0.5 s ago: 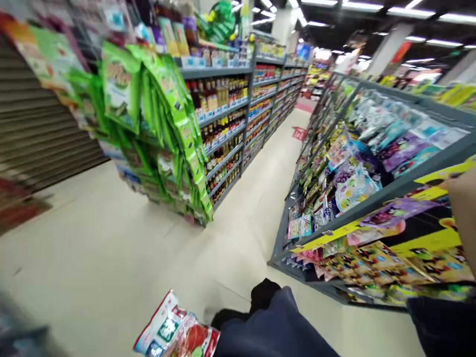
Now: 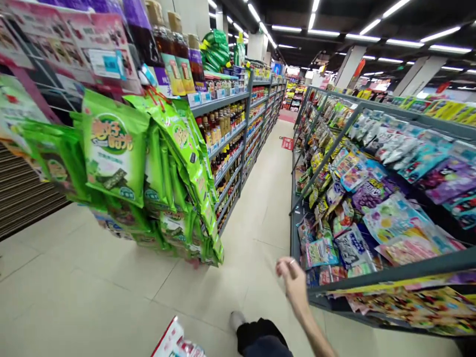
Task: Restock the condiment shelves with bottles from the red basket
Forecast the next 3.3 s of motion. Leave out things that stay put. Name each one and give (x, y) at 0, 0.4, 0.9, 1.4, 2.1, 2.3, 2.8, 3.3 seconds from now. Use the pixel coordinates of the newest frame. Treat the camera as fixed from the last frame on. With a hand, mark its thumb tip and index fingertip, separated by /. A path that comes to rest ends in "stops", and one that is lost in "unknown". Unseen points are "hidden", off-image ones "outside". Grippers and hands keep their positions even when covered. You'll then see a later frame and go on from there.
red, white and blue seasoning packet: hidden hidden outside outside (1, 109) (50, 107) (84, 83) (105, 80)
right hand: (273, 270)/(270, 277) (123, 319)/(130, 319) outside outside outside/(12, 116) (46, 109)/(59, 118) (82, 82)/(88, 87) (111, 81)/(111, 84)

